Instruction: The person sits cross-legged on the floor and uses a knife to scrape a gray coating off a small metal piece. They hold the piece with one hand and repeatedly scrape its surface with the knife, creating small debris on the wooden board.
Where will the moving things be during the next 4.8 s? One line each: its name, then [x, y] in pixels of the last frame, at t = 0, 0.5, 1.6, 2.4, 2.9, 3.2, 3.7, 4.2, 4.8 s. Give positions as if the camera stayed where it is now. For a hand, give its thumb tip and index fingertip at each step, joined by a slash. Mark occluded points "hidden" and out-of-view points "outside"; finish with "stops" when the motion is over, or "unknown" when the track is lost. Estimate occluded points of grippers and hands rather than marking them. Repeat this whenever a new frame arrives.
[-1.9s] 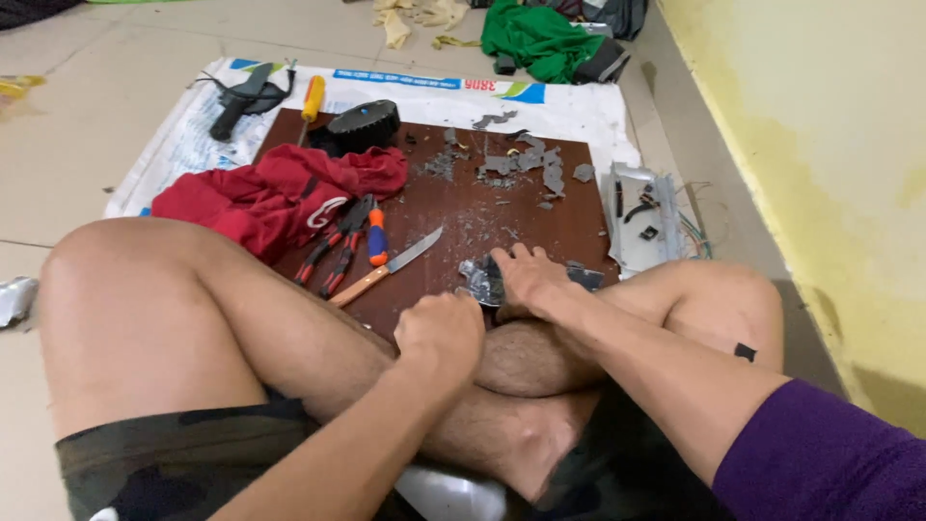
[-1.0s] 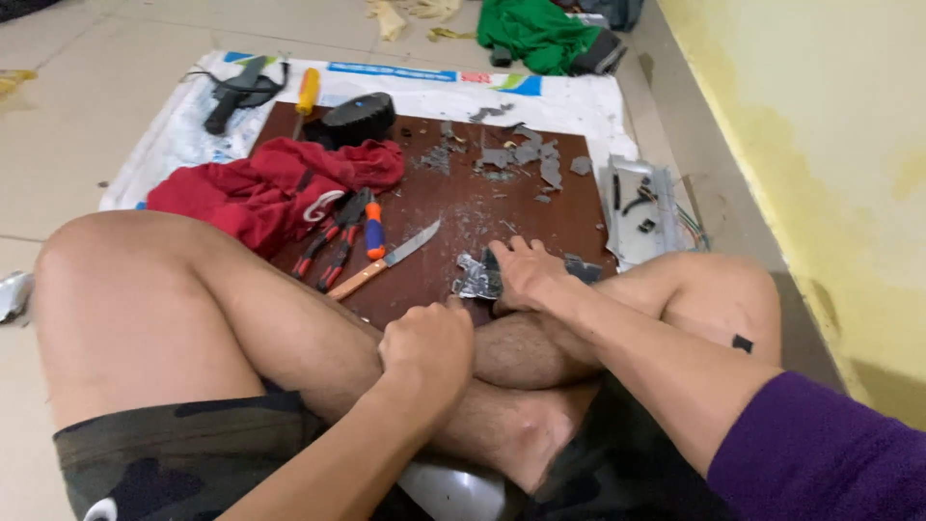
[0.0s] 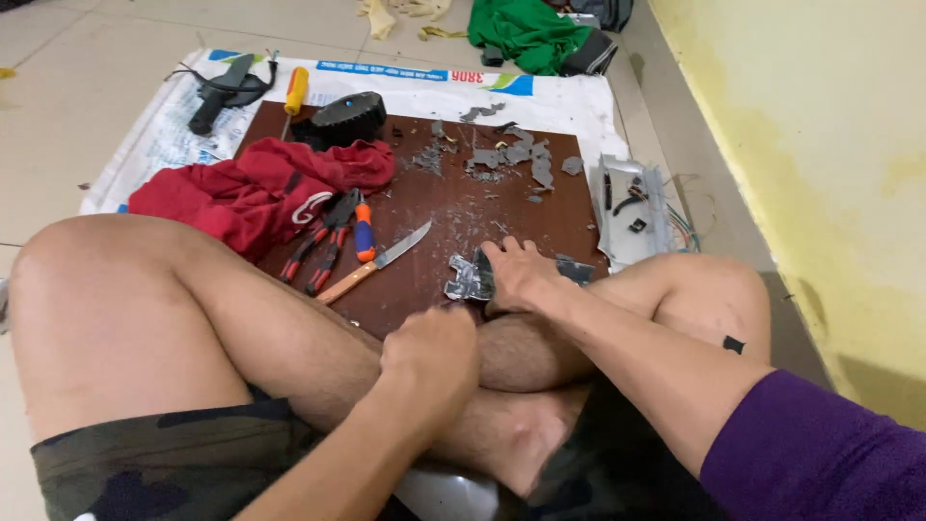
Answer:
long screwdriver with dark blue handle: [463, 301] [461, 303] [463, 309] hidden hidden hidden [441, 315] [445, 310] [451, 305]
left hand: [455, 352]/[449, 348] [451, 343]/[455, 349] [450, 337]/[455, 355] [457, 341]/[465, 341] [445, 313]/[449, 314] [426, 325]/[435, 334] [415, 345]/[420, 350] [436, 329]/[438, 337] [432, 332]/[446, 355]
right hand: [492, 315]/[488, 252] [490, 311]/[489, 251] [494, 312]/[492, 252] [490, 304]/[487, 261] [494, 290]/[483, 249] [484, 308]/[484, 248] stops

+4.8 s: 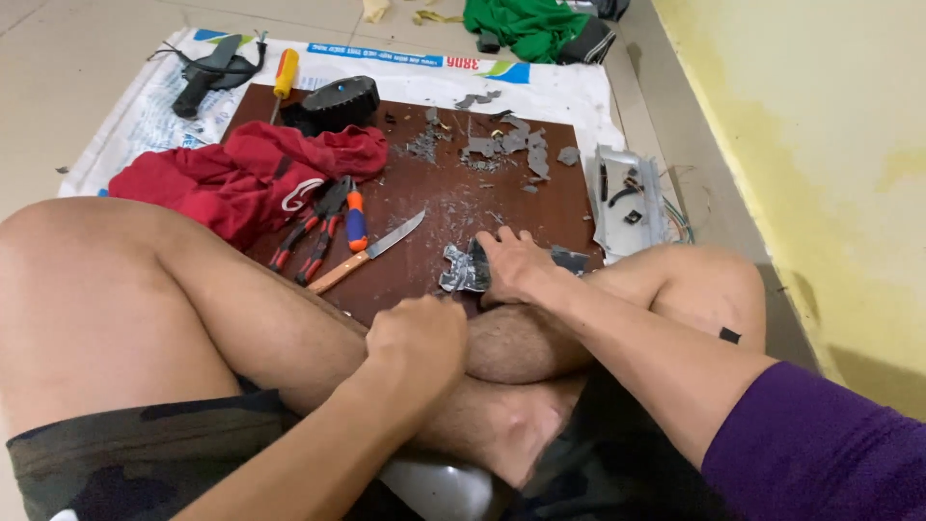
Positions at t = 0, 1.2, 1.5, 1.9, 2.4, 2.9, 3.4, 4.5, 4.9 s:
gray-coated metal piece: [472, 266] [474, 264] [473, 260] [465, 262] [554, 255] [552, 253] [548, 251] [553, 253] [556, 256]
long screwdriver with dark blue handle: [449, 294] [451, 279] [455, 271] [435, 250] [442, 257] [445, 257] [445, 262] [442, 291] [442, 295]
left hand: [429, 321]/[442, 344] [442, 306]/[442, 296] [450, 305]/[452, 288] [436, 271]/[435, 259] [440, 278]/[445, 263] [440, 278]/[442, 263] [440, 280]/[443, 266] [434, 333]/[423, 335] [415, 335]/[420, 335]
right hand: [482, 302]/[484, 239] [482, 292]/[487, 237] [468, 294]/[483, 219] [464, 280]/[464, 238] [464, 278]/[454, 259] [470, 279]/[471, 256] [471, 276]/[469, 259] [467, 277]/[478, 223] [468, 277]/[476, 244]

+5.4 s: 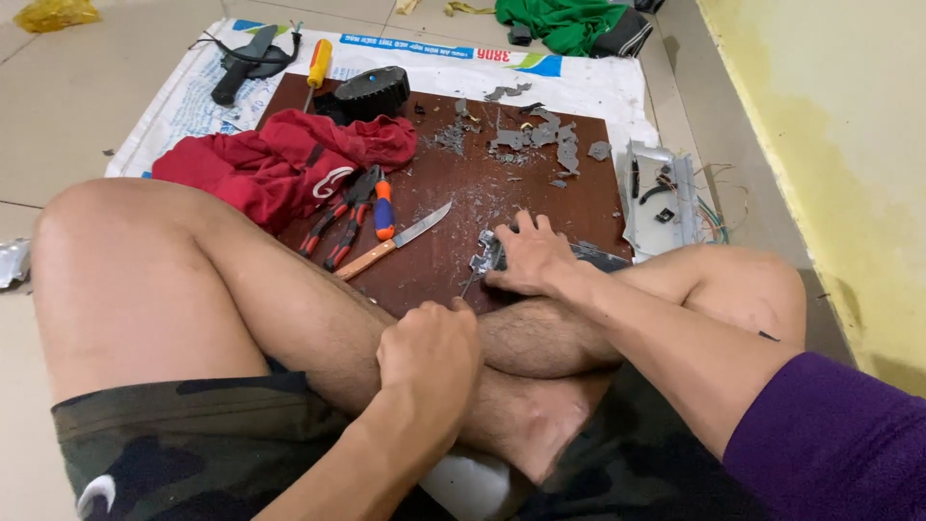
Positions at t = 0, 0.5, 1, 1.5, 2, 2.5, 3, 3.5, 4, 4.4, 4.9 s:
long screwdriver with dark blue handle: [463, 294] [461, 291] [457, 291] [459, 292] [460, 291] [460, 290] [463, 291] [475, 281] [481, 289] [482, 283] [479, 281]
left hand: [446, 333]/[451, 306] [432, 312]/[436, 303] [430, 333]/[442, 312] [439, 320]/[439, 315] [446, 306]/[449, 278] [438, 325]/[443, 303] [437, 334]/[443, 306] [461, 323]/[462, 290] [468, 345]/[462, 339] [471, 321]/[474, 295] [465, 324]/[468, 293]

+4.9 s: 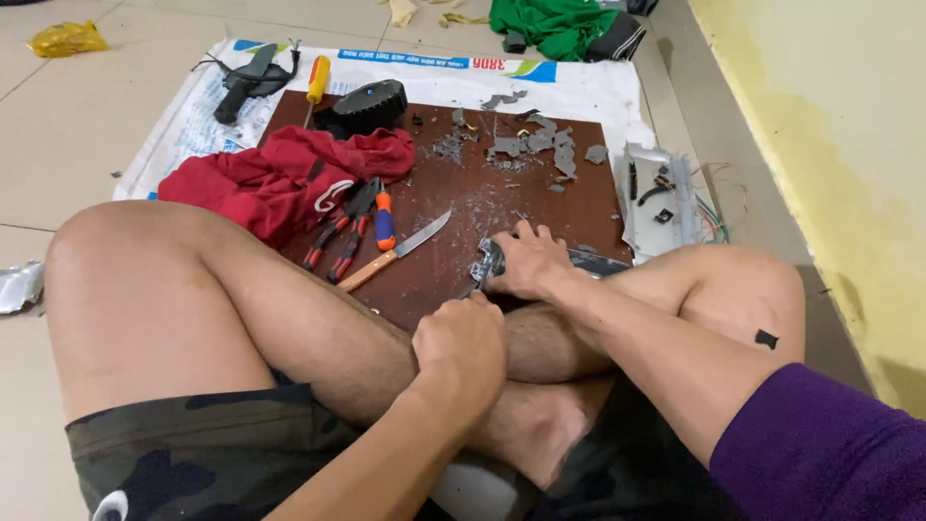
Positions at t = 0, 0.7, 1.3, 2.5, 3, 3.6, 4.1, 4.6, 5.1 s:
gray-coated metal piece: [489, 260] [487, 261] [524, 267] [515, 268] [510, 266] [490, 271] stops
wooden-handled knife: [395, 252] [395, 252] [395, 252] [356, 238] [353, 243] [360, 225] [359, 231] [367, 220] [366, 221]
long screwdriver with dark blue handle: [479, 288] [481, 288] [360, 187] [339, 209] stops
left hand: [467, 331]/[470, 300] [468, 330]/[469, 310] [344, 203]/[338, 200] [430, 257]/[416, 260] [440, 249]/[436, 253] [436, 255]/[430, 256] [440, 258]/[435, 256] stops
right hand: [488, 282]/[497, 242] [488, 282]/[496, 238] [541, 294]/[523, 236] [531, 289]/[501, 226] [522, 295]/[508, 231] [487, 311]/[486, 242] stops

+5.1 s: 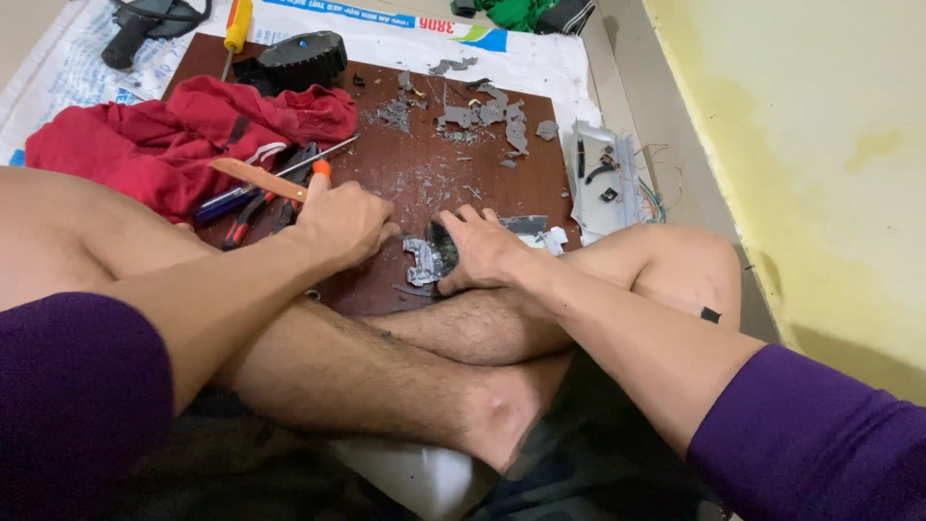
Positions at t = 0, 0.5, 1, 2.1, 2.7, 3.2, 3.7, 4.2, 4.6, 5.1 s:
gray-coated metal piece: [440, 252] [441, 251] [443, 252] [440, 250] [439, 250] [485, 208] [466, 203] stops
wooden-handled knife: [301, 194] [290, 223] [291, 218] [322, 168] [322, 164] [321, 166] [316, 185] [312, 189] [325, 184] [324, 189]
left hand: [388, 229]/[379, 227] [392, 238]/[380, 244] [392, 237]/[378, 241] [381, 215]/[375, 218] [379, 211]/[377, 213] [400, 234]/[385, 224] [396, 247]/[384, 243] [399, 255]/[382, 249] [404, 247]/[388, 239] [405, 247]/[385, 240]
right hand: [439, 292]/[439, 221] [440, 292]/[438, 223] [440, 294]/[439, 221] [438, 290]/[432, 218] [441, 292]/[428, 218] [459, 280]/[420, 218] [425, 286]/[443, 195] stops

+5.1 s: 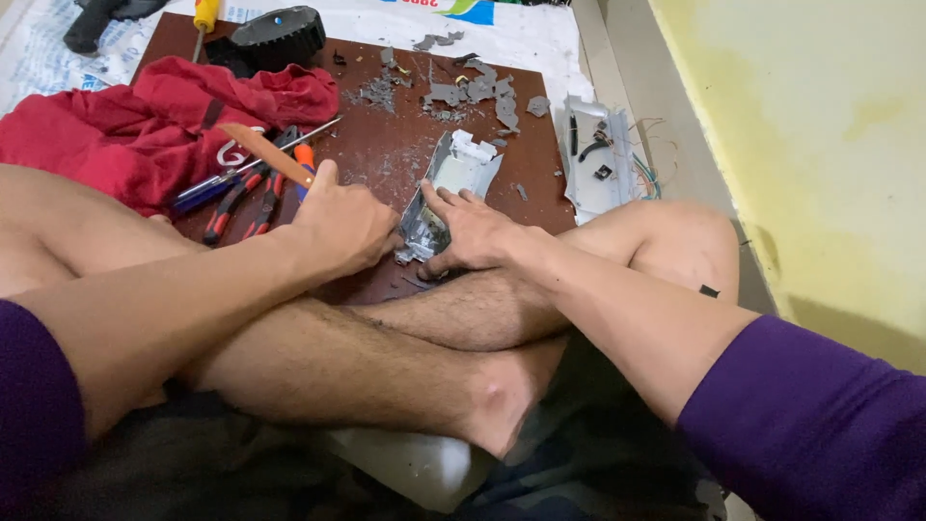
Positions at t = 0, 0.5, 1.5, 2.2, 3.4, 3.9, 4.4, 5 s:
wooden-handled knife: [307, 179] [309, 173] [293, 174] [292, 176] [281, 178] [295, 179] [291, 171] [296, 171]
left hand: [393, 238]/[373, 231] [383, 225]/[366, 220] [378, 225]/[354, 219] [380, 230]/[355, 222] [376, 234]/[355, 227] [388, 239]/[370, 230] [378, 230]/[357, 223] [385, 234]/[360, 221]

